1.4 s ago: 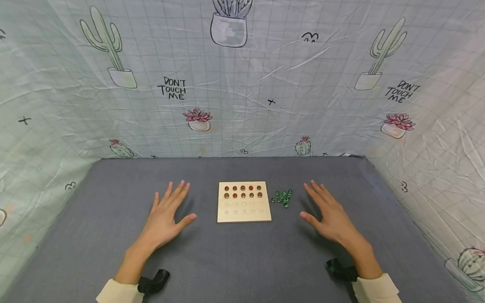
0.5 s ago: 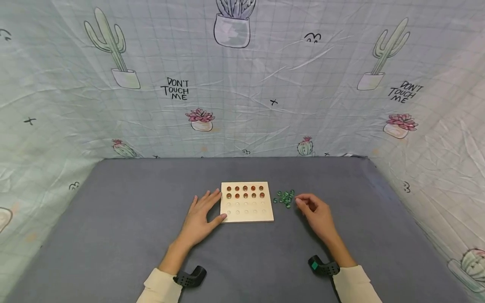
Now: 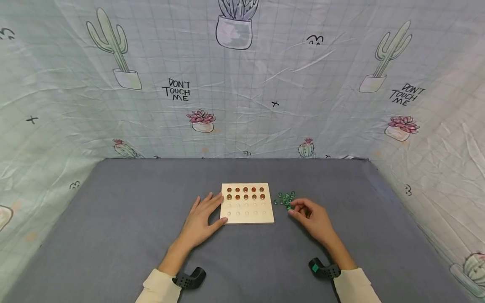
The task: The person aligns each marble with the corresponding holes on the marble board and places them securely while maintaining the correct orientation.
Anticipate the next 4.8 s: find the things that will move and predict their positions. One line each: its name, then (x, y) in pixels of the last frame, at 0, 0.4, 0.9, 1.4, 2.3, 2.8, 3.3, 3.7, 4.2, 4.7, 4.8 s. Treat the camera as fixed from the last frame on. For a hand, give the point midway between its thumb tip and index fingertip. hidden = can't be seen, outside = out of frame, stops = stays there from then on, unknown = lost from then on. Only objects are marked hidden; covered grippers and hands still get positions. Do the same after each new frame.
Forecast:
green glass marble: (289, 208) (289, 208) (289, 208) (289, 208) (290, 209) (278, 201) (263, 198) (252, 199) (242, 199) (234, 202) (233, 203)
right hand: (289, 210) (287, 211) (287, 212) (287, 210) (287, 211) (275, 203) (260, 200) (249, 200) (238, 201) (230, 203) (229, 204)

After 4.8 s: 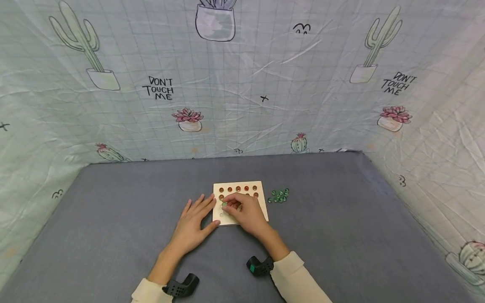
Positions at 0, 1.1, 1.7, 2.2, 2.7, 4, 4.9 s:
right hand: (221, 205) (219, 207) (220, 207) (220, 207) (219, 207) (265, 188) (287, 195)

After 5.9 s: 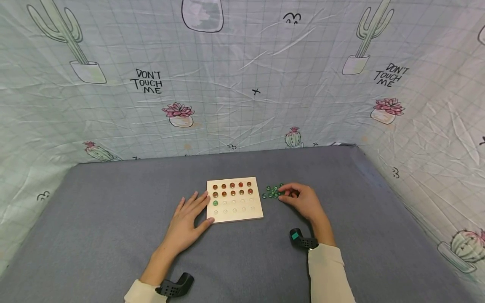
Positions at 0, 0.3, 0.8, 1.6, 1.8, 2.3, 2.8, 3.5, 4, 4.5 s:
green glass marble: (281, 193) (281, 193) (281, 194) (274, 189) (269, 189) (257, 190) (247, 191) (235, 194) (227, 200) (225, 203)
right hand: (277, 195) (278, 196) (278, 195) (272, 190) (267, 190) (254, 191) (244, 192) (233, 196) (224, 202) (222, 204)

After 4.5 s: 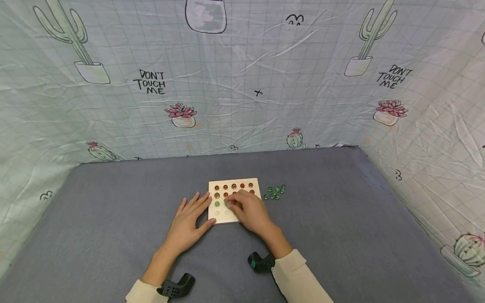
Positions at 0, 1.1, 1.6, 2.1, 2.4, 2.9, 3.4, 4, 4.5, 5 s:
right hand: (224, 204) (226, 202) (227, 203) (227, 202) (227, 202) (229, 198) (251, 185) (277, 186) (277, 195) (275, 196)

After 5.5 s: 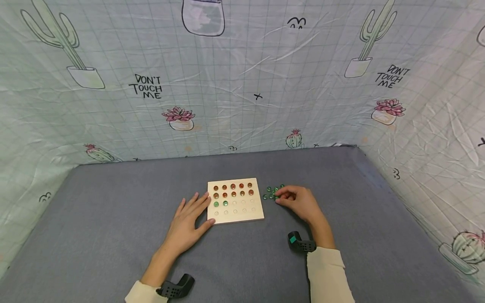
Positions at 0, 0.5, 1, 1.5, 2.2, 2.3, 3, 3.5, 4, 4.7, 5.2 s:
green glass marble: (277, 198) (277, 199) (277, 199) (277, 199) (276, 197) (274, 196) (260, 196) (249, 198) (241, 200) (236, 202) (235, 203)
right hand: (275, 199) (275, 202) (275, 202) (274, 202) (272, 199) (271, 198) (256, 198) (245, 200) (237, 202) (232, 205) (232, 205)

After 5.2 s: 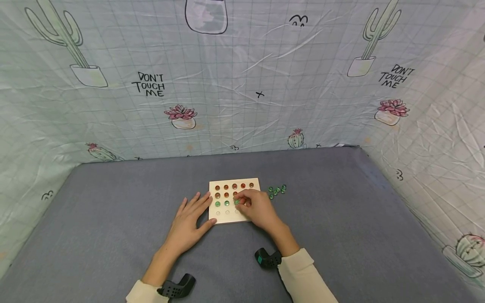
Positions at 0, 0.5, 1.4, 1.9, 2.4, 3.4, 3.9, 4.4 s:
right hand: (233, 204) (233, 204) (235, 204) (234, 204) (252, 192) (267, 196) stops

